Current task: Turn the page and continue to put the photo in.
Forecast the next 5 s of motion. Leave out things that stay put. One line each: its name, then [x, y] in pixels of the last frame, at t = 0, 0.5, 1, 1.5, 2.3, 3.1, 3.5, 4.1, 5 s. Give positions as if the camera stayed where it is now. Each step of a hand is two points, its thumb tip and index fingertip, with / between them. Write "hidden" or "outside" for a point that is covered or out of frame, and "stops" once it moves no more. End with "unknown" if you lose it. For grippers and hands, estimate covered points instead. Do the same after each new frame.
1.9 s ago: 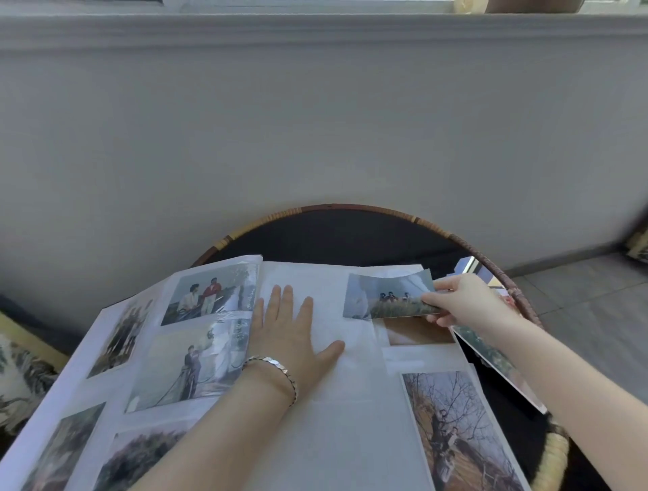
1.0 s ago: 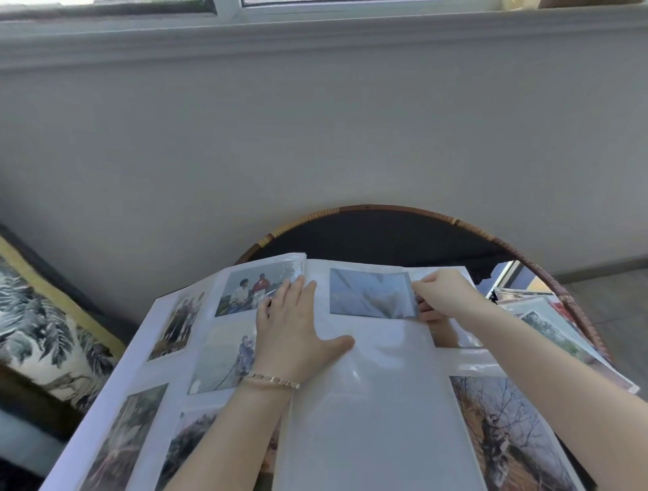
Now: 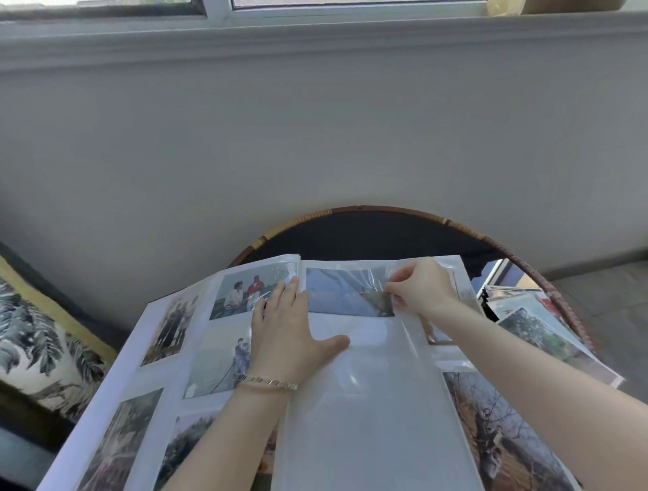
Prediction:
photo of a group in a grassy field: [349, 292] [370, 302] stops
photo of a woman in a black dress: [552, 344] [552, 344] [582, 358] outside outside outside outside outside outside
album page flap with a bare-tree photo: [468, 364] [468, 364] [468, 364] [468, 364] [482, 364] [483, 362] [428, 358] [440, 365] [425, 385]
album page flap with blue and autumn photos: hidden hidden hidden hidden hidden [459, 359] [415, 354] [476, 363] [476, 363]
left hand: [349, 326]/[311, 278] [353, 327]/[326, 289] [352, 326]/[338, 315] [474, 326]/[489, 330] [531, 403]/[477, 346] [476, 359]/[474, 370] [426, 366]/[415, 372] [429, 349]/[433, 355] [541, 401]/[466, 325]
right hand: [387, 283]/[386, 290] [417, 289]/[414, 274] [539, 357]/[541, 363] [510, 361]/[480, 341] [583, 324]/[591, 302] [608, 334]/[613, 320] [565, 319]/[569, 307] [596, 307]/[582, 293] [600, 331]/[596, 321]

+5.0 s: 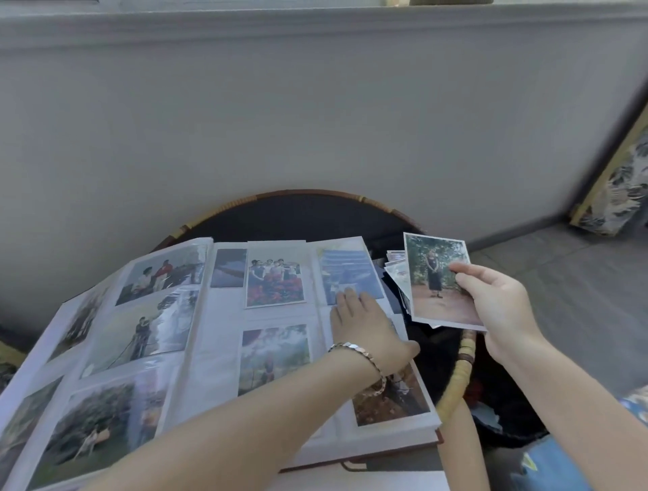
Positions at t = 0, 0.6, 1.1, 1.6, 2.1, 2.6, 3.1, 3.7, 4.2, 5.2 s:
photo of a woman in a black dress: [443, 280] [425, 273] [411, 266] [376, 279] [369, 280] [363, 283] [353, 280] [322, 267] [307, 257] [314, 250]
album page flap with blue and autumn photos: [364, 314] [331, 305] [272, 329] [282, 333] [282, 333] [282, 333] [273, 328] [270, 319] [273, 324] [273, 324]
left hand: [413, 337]/[360, 285] [340, 300]/[322, 305] [261, 333]/[239, 304] [329, 288]/[292, 258] [306, 274]/[293, 267] [325, 280]/[301, 274] [297, 274]/[292, 288] [291, 273]/[286, 284] [285, 323]/[258, 271] [285, 319]/[263, 272]
right hand: [454, 274]/[446, 264] [436, 262]/[429, 253] [421, 257]/[414, 247] [385, 271]/[377, 260] [376, 273]/[370, 261] [370, 272]/[366, 259] [360, 266]/[355, 254] [329, 252]/[319, 242] [320, 249]/[310, 236] [326, 246]/[320, 233]

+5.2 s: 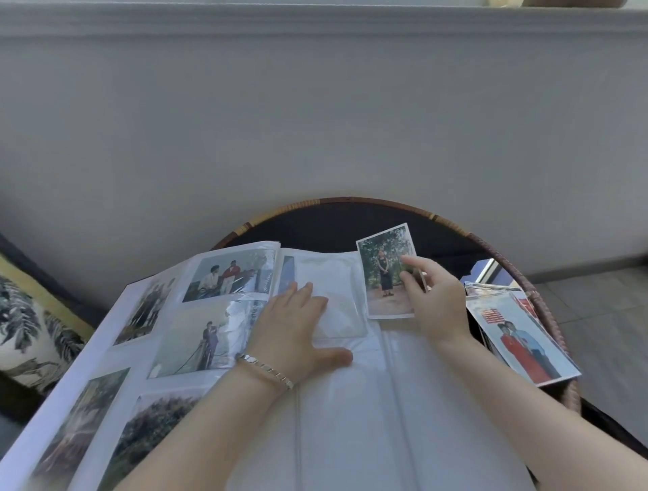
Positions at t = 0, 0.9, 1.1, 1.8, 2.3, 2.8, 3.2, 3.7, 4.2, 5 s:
photo of a woman in a black dress: [390, 272] [418, 281] [416, 281] [379, 296] [360, 289] [352, 288] [336, 282] [336, 282] [337, 286] [341, 295]
album page flap with blue and autumn photos: [339, 352] [338, 348] [337, 347] [336, 345] [339, 341] [340, 341] [341, 339] [341, 339] [343, 345] [341, 347]
left hand: [356, 348]/[332, 289] [362, 291]/[358, 298] [362, 292]/[357, 297] [339, 303]/[325, 272] [305, 277]/[301, 251] [315, 290]/[326, 280] [322, 287]/[328, 273] [324, 287]/[314, 245] [330, 297]/[320, 247] [415, 400]/[371, 332]
right hand: [405, 271]/[399, 254] [429, 278]/[433, 262] [428, 279]/[432, 261] [404, 284]/[389, 275] [376, 278]/[374, 282] [374, 290]/[374, 288] [360, 283]/[359, 290] [358, 269]/[361, 268] [430, 294]/[429, 281] [544, 346]/[555, 340]

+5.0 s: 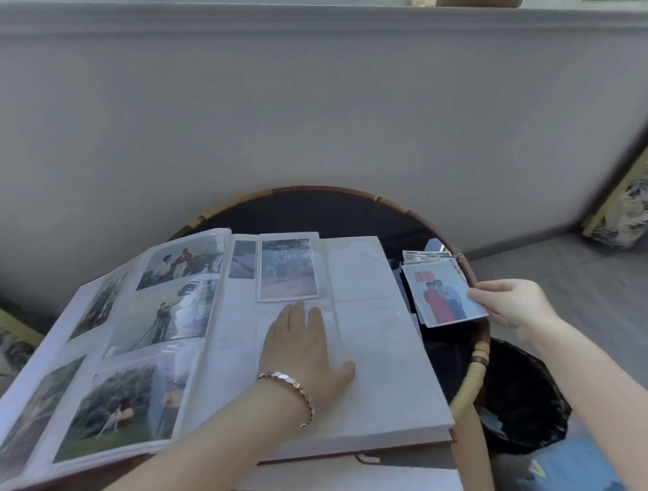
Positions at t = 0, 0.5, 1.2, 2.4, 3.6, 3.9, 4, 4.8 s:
photo of a couple in red and blue: [443, 293] [435, 298] [445, 269] [306, 369] [289, 367] [290, 367] [288, 366] [266, 368]
album page flap with blue and autumn photos: [290, 314] [290, 314] [290, 314] [290, 314] [291, 305] [289, 304] [289, 304] [282, 303]
left hand: [353, 348]/[315, 297] [335, 337]/[317, 335] [325, 337]/[316, 355] [309, 331]/[303, 351] [254, 338]/[263, 307] [252, 337]/[261, 308] [252, 336]/[261, 308] [244, 326]/[254, 305]
right hand: [462, 294]/[473, 290] [431, 310]/[456, 304] [464, 274]/[462, 276] [333, 355]/[325, 344] [317, 338]/[314, 347] [317, 341]/[320, 345] [317, 343]/[320, 347] [305, 373]/[305, 379]

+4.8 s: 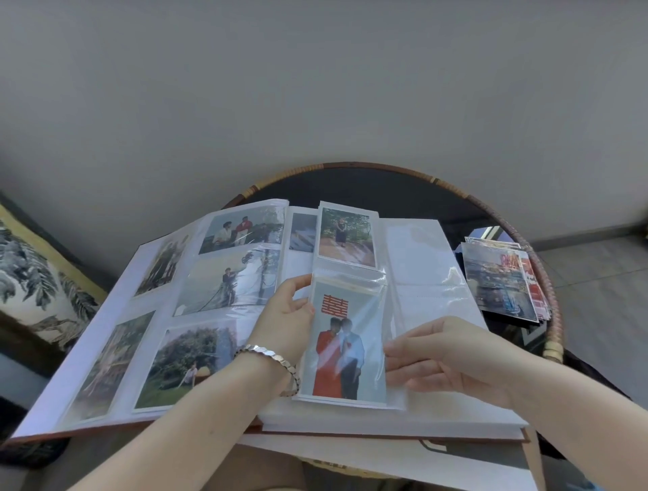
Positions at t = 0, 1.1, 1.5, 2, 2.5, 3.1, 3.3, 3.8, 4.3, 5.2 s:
photo of a woman in a black dress: [346, 238] [370, 232] hidden hidden hidden hidden hidden hidden hidden hidden
photo of a couple in red and blue: [346, 343] [377, 351] hidden hidden hidden hidden hidden hidden hidden hidden
photo of a group under a red sign: [499, 280] [497, 280] [532, 247] [485, 244] [491, 250] [475, 264] [474, 276] [462, 291] [422, 295] [364, 289]
album page flap with a bare-tree photo: hidden hidden [449, 286] [440, 306] stops
album page flap with blue and autumn photos: [347, 280] [372, 285] [463, 290] hidden hidden hidden hidden hidden hidden hidden
left hand: [309, 299]/[325, 279] [364, 288]/[365, 271] [500, 303]/[486, 233] [435, 257]/[451, 263] [397, 270]/[383, 247] [367, 293]/[394, 267] [380, 288]/[393, 275] [376, 296]/[388, 273] [370, 297]/[367, 256] [330, 310]/[301, 245]
right hand: [379, 353]/[374, 358] [487, 297]/[529, 296] [547, 258]/[543, 263] [514, 250]/[509, 252] [514, 247]/[518, 247] [497, 246]/[498, 240] [493, 259]/[496, 252] [478, 273]/[476, 266] [424, 276]/[424, 273] [412, 286]/[407, 281]

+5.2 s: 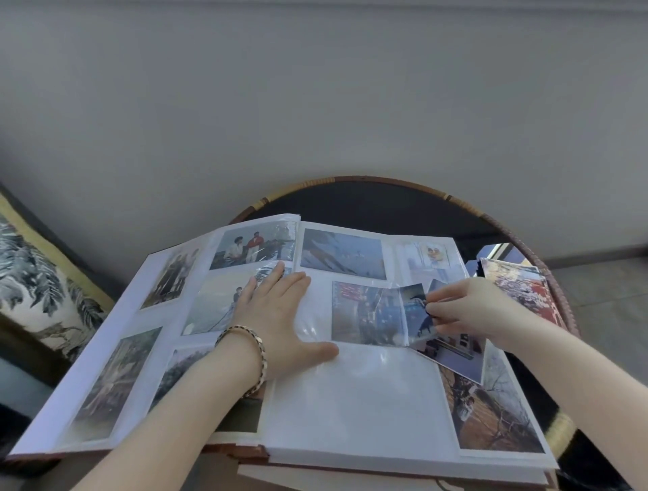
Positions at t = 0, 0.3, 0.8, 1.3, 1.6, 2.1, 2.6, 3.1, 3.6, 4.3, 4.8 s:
photo of a group under a red sign: [380, 315] [347, 312] [341, 313] [354, 315] stops
photo of a living room with a TV: [456, 347] [456, 347] [456, 347] [464, 318] [458, 299] [434, 333] [513, 348] [513, 380] [462, 408] [382, 400] [348, 399]
left hand: [342, 333]/[312, 263] [341, 335]/[313, 263] [340, 337]/[312, 263] [345, 335]/[318, 269] [380, 313]/[354, 263] [410, 304]/[394, 279] [414, 387]/[443, 360] [409, 395]/[411, 385] [407, 387]/[403, 357] [296, 319]/[316, 299] [289, 322]/[315, 301]
right hand: [426, 310]/[421, 304] [396, 308]/[389, 306] [384, 303]/[386, 302] [427, 343]/[467, 284] [472, 319]/[462, 303] [511, 328]/[521, 276] [549, 348]/[546, 335] [545, 372]/[542, 359] [485, 397]/[484, 377] [437, 372]/[423, 352] [400, 372]/[395, 361]

